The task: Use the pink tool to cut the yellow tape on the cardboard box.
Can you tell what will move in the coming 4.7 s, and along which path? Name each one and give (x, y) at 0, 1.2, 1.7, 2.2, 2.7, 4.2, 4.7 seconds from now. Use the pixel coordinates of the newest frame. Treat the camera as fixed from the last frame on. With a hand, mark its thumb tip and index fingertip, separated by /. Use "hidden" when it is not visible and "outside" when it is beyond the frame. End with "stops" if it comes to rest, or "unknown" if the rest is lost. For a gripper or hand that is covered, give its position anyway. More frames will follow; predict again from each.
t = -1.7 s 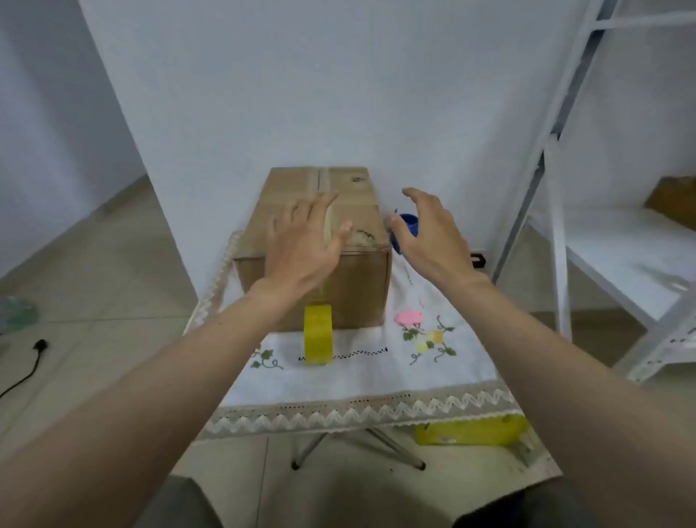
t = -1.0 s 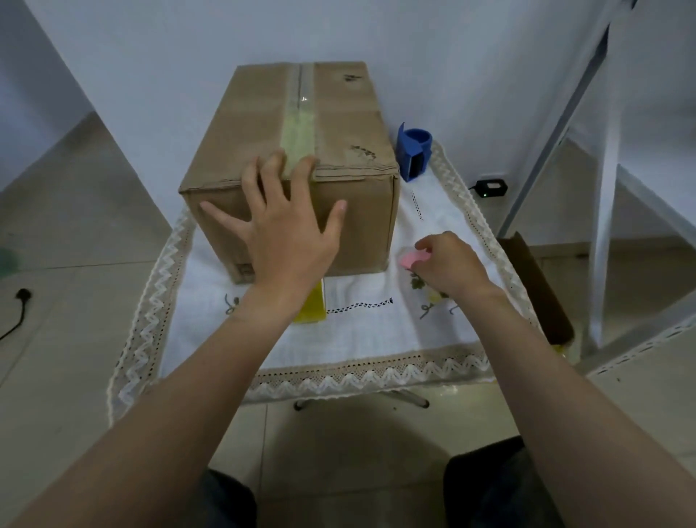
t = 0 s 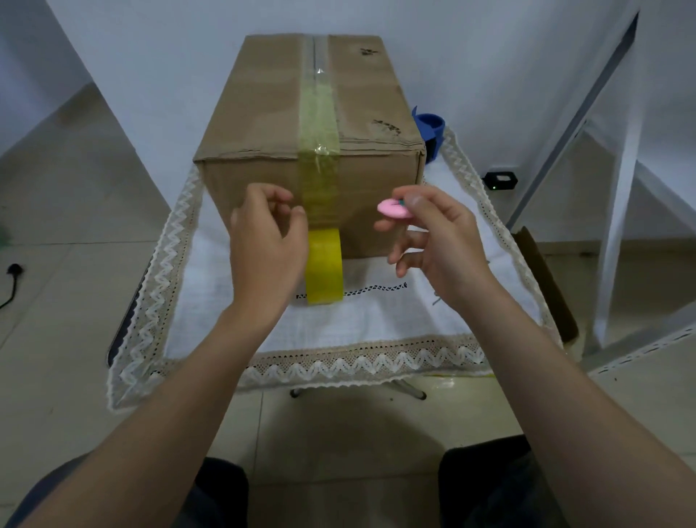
pink mini cutter: (394, 208) (374, 207) (360, 222) (378, 220) (369, 230) (332, 226) (323, 227)
left hand: (298, 206)/(290, 198) (330, 199)/(327, 200) (357, 214)/(353, 215) (357, 209)/(357, 207) (346, 213)/(349, 220) (331, 246)/(323, 226) (329, 252)/(321, 223)
right hand: (403, 202)/(390, 198) (375, 211)/(370, 208) (364, 230)/(344, 207) (367, 222)/(362, 213) (360, 237)/(362, 225) (328, 230)/(335, 224) (313, 229)/(324, 226)

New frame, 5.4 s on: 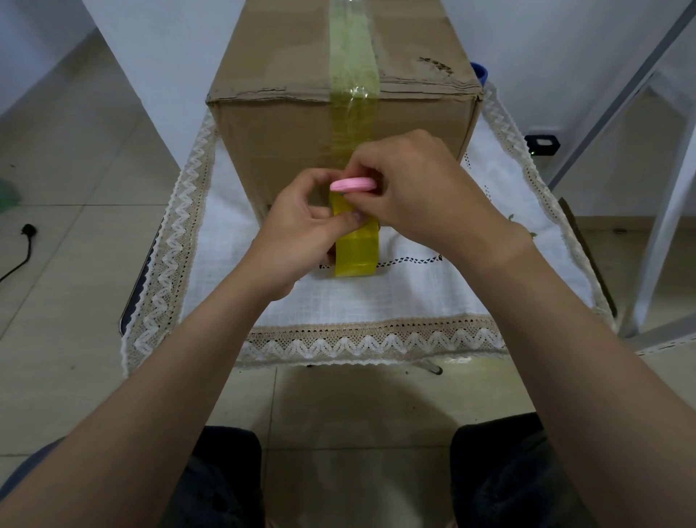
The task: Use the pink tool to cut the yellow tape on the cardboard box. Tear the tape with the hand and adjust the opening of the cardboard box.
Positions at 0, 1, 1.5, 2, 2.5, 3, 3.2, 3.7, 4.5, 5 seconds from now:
pink mini cutter: (353, 185) (369, 184) (389, 184) (450, 195) (479, 217) (508, 221) (508, 221) hidden hidden hidden
roll of yellow tape: (356, 237) (355, 235) (354, 239) (365, 238) (371, 241) (370, 249) (371, 248) (490, 232) (509, 195) (509, 195)
left hand: (363, 213)/(351, 184) (359, 215)/(350, 184) (360, 214)/(350, 179) (369, 211)/(355, 177) (373, 210)/(358, 177) (370, 219)/(352, 181) (369, 218)/(354, 182) (333, 173)/(353, 181) (340, 174)/(349, 182) (339, 168)/(348, 187)
right hand: (343, 188)/(346, 186) (353, 188)/(360, 187) (372, 183)/(382, 184) (445, 196)/(442, 200) (488, 206)/(490, 211) (365, 203)/(374, 239) (368, 211)/(371, 232) (435, 209)/(469, 209) (486, 130)/(486, 125) (366, 108)/(372, 77)

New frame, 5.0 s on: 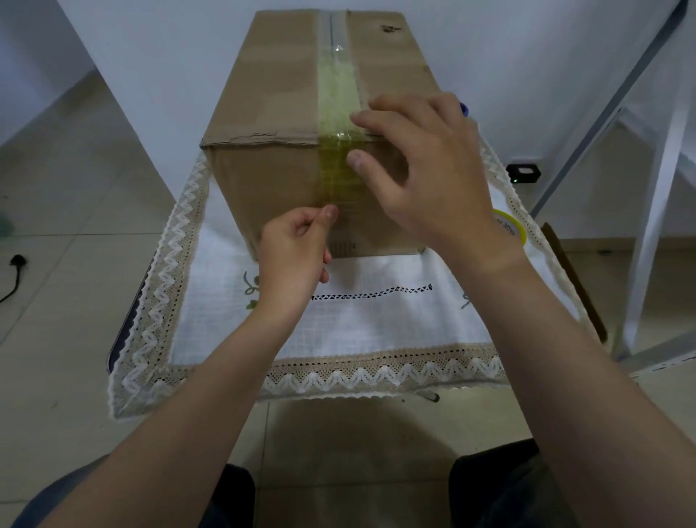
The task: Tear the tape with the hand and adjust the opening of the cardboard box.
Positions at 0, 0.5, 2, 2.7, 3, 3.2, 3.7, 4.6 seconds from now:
right hand: (354, 151)/(360, 122) (323, 128)/(335, 107) (334, 182)/(354, 120) (345, 154)/(373, 134) (345, 177)/(371, 129) (345, 178)/(371, 131) (352, 157)/(375, 129) (335, 137)/(375, 122)

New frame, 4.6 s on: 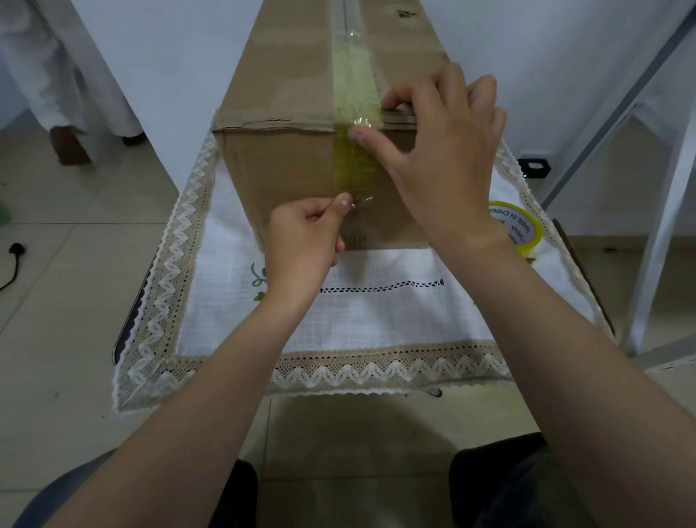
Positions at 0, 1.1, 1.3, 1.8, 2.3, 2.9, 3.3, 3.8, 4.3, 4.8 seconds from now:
left hand: (344, 190)/(353, 203) (342, 192)/(353, 198) (342, 194)/(346, 198) (341, 192)/(350, 212) (321, 169)/(337, 203) (345, 135)/(327, 111) (349, 169)/(320, 112) (348, 208)/(319, 113) (363, 137)/(320, 114) (370, 189)/(321, 118)
right hand: (352, 124)/(392, 110) (335, 176)/(406, 128) (335, 174)/(405, 125) (334, 174)/(404, 123) (338, 180)/(406, 117) (360, 124)/(408, 126) (357, 163)/(402, 128) (356, 210)/(401, 113) (379, 129)/(403, 121) (373, 174)/(402, 119)

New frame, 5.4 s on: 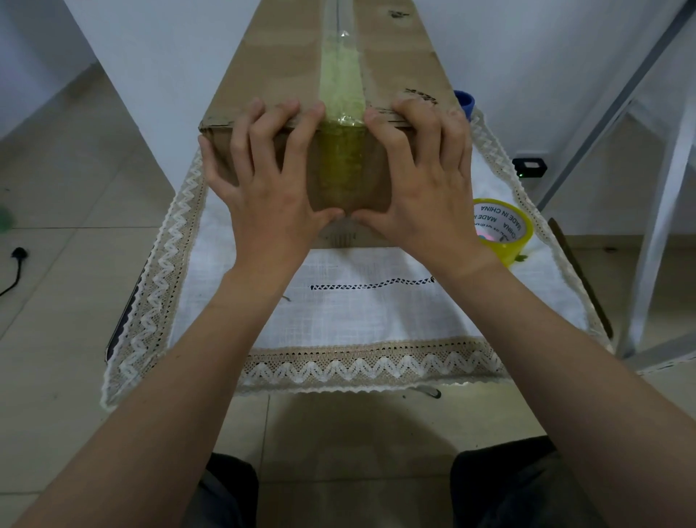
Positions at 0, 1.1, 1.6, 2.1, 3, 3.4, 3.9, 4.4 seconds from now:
left hand: (349, 215)/(305, 113) (317, 120)/(314, 113) (343, 145)/(315, 116) (347, 164)/(312, 120) (353, 188)/(307, 114) (341, 204)/(304, 112) (337, 203)/(299, 111) (425, 211)/(421, 173)
right hand: (351, 211)/(382, 115) (359, 122)/(380, 132) (333, 130)/(377, 130) (325, 157)/(380, 123) (336, 175)/(384, 121) (346, 206)/(385, 114) (399, 204)/(405, 139) (475, 249)/(481, 236)

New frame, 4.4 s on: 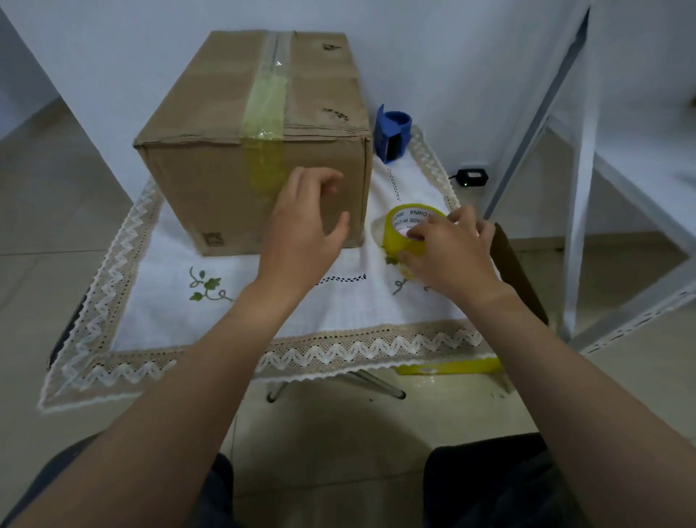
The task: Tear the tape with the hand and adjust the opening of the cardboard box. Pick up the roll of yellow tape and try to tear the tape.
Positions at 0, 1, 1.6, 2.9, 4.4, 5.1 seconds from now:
roll of yellow tape: (413, 232) (340, 250) (328, 254) (340, 259) (340, 252) (340, 252)
left hand: (344, 215)/(336, 181) (342, 261)/(341, 254) (337, 256)/(338, 249) (358, 252)/(358, 249) (360, 266)/(361, 251) (359, 267)/(363, 251)
right hand: (400, 248)/(408, 237) (346, 241)/(349, 209) (348, 254)/(345, 236) (359, 248)/(363, 238) (368, 246)/(373, 244) (368, 245)/(373, 242)

